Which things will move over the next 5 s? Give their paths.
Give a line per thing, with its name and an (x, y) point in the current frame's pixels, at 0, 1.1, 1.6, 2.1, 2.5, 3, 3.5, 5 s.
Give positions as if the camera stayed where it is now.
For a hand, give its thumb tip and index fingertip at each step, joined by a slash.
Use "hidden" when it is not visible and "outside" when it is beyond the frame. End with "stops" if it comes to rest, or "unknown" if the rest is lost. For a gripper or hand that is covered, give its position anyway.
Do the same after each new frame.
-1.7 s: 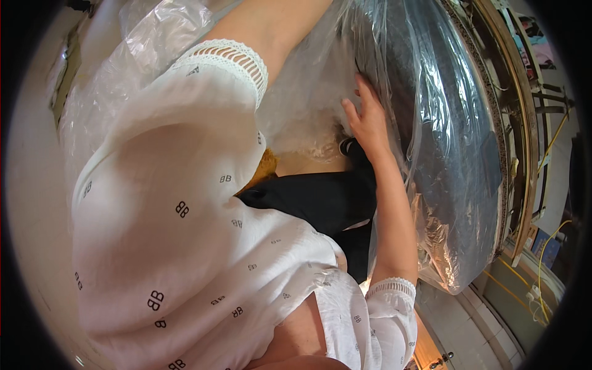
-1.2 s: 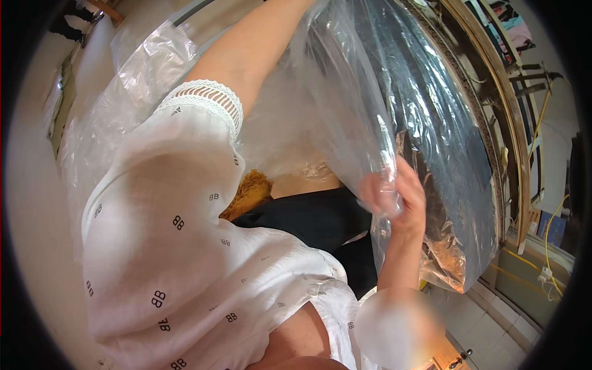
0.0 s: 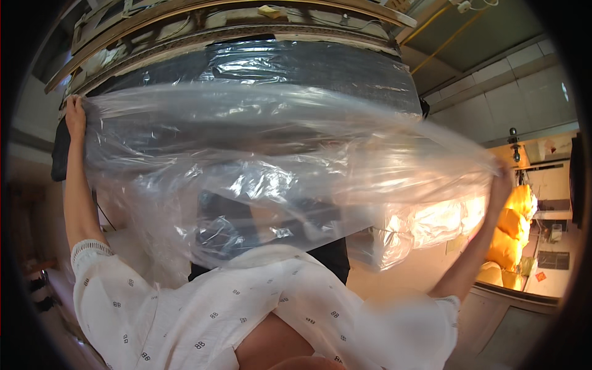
large clear plastic bag: (278, 162) (260, 150) (254, 156) (254, 154) (249, 158) (246, 156) (252, 162) (243, 120)
left hand: (78, 98)/(77, 97) (49, 167)/(47, 170) (28, 186)/(28, 189) (28, 187)/(27, 190) (26, 196)/(26, 198) (28, 198)/(29, 197) (49, 249)/(49, 244) (65, 100)/(66, 103)
right hand: (496, 168)/(496, 159) (365, 92)/(368, 80) (370, 85)/(369, 77) (366, 70)/(375, 61) (368, 67)/(375, 64) (361, 69)/(363, 70) (350, 68)/(353, 67) (400, 42)/(409, 47)

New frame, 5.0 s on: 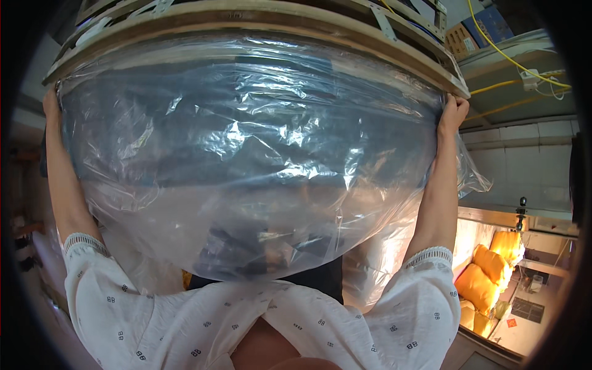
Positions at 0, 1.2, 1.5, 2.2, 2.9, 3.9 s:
large clear plastic bag: (264, 153) (278, 200) (301, 208) (254, 220) (257, 211) (269, 243)
left hand: (57, 79)/(58, 82) (237, 109)/(218, 99) (199, 137)/(192, 140) (80, 193)/(81, 197) (84, 199)/(84, 201) (74, 245)/(75, 247)
right hand: (447, 92)/(454, 99) (403, 161)/(414, 138) (433, 142)/(447, 132) (399, 141)/(412, 120) (410, 113)/(413, 113) (405, 151)/(409, 148)

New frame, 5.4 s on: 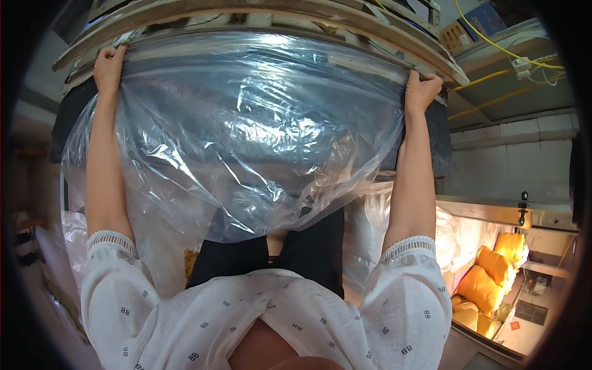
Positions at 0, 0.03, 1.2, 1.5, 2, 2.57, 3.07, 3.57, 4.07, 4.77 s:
large clear plastic bag: (254, 134) (254, 134) (250, 155) (255, 188) (284, 202) (273, 146) (294, 134) (281, 136) (294, 135) (260, 112)
left hand: (126, 44)/(119, 52) (124, 46)/(118, 55) (288, 263)/(296, 229) (262, 250)/(264, 240) (377, 309)/(438, 286) unknown
right hand: (413, 71)/(426, 77) (414, 71)/(426, 77) (434, 115)/(437, 114) (445, 138)/(450, 134) (394, 257)/(409, 250) (423, 208)/(423, 201) (460, 127)/(474, 122) (436, 113)/(444, 106) (446, 151)/(447, 150) (381, 225)/(378, 223)

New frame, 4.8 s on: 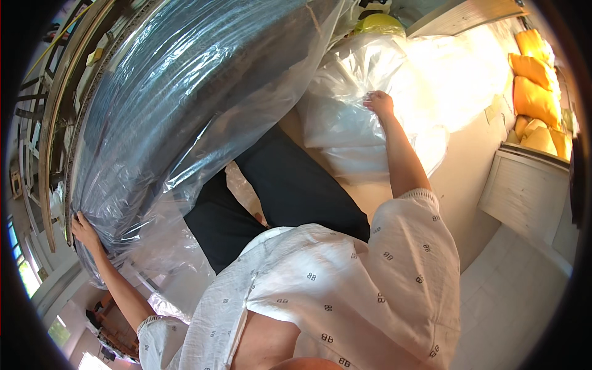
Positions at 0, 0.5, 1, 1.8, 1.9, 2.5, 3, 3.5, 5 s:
large clear plastic bag: (190, 106) (190, 90) (169, 127) (169, 127) (169, 127) (169, 127) (169, 127) (169, 127) hidden
large clear plastic bag: (361, 106) (400, 121) (403, 145) (128, 331) (130, 337) (152, 247) (143, 235) (143, 233) (143, 242)
left hand: (79, 213)/(72, 213) (68, 199)/(58, 200) (318, 180)/(322, 154) (59, 311)/(57, 306) (76, 324)/(75, 320) (107, 261)/(107, 261) (78, 232)/(77, 230) (81, 240)/(82, 235) (96, 283)/(95, 281)
right hand: (373, 97)/(371, 98) (444, 111)/(440, 107) (467, 147)/(475, 141) (252, 341)/(242, 327) (203, 356)/(188, 340) (166, 199)/(126, 184) (164, 198)/(122, 183) (165, 196)/(122, 181) (105, 169)/(106, 166)

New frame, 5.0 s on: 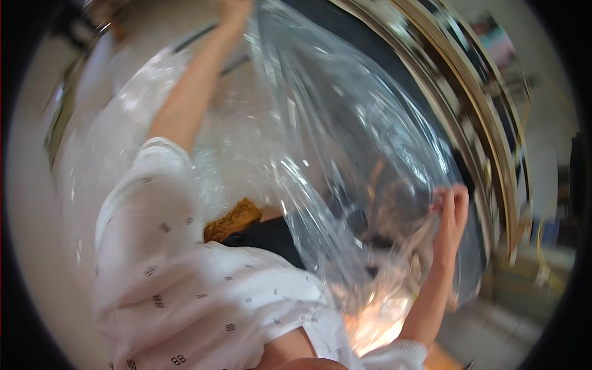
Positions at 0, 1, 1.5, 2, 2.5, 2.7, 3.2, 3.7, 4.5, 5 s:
large clear plastic bag: (347, 166) (381, 219) (366, 217) (366, 221) (392, 202) (395, 195) (405, 193) (404, 196) (399, 243) (394, 242)
left hand: outside outside outside (147, 7)/(152, 4) outside outside outside outside (405, 133)/(404, 125) (314, 39)/(309, 34)
right hand: (447, 194)/(445, 191) (474, 272)/(481, 268) (453, 262)/(464, 254) (485, 244)/(485, 240) (491, 253)/(491, 253) (493, 251)/(492, 251) (495, 248)/(494, 255) (500, 255)/(496, 259) (464, 265)/(475, 265) (459, 266)/(469, 260)

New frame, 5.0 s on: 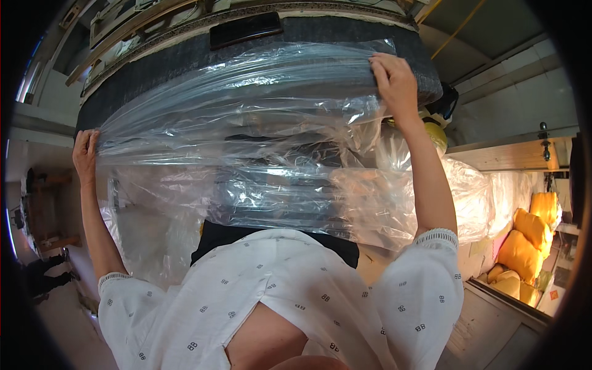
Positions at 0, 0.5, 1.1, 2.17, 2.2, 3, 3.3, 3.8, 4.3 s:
large clear plastic bag: (259, 139) (258, 136) (262, 143) (246, 122) (244, 124) (241, 111) (240, 109) (233, 120) (241, 145)
left hand: (94, 132)/(92, 133) (112, 126)/(109, 130) (122, 103)/(120, 103) (88, 140)/(90, 136) (83, 131)/(85, 126) (119, 60)/(117, 66) (111, 67)/(112, 74) (96, 85)/(97, 85) (198, 23)/(195, 20)
right hand: (372, 68)/(376, 52) (389, 36)/(390, 36) (333, 75)/(331, 71) (384, 6)/(383, 8) (391, 0)/(388, 1) (377, 11)/(389, 13) (383, 10)/(396, 15) (368, 23)/(374, 25) (332, 43)/(336, 26)

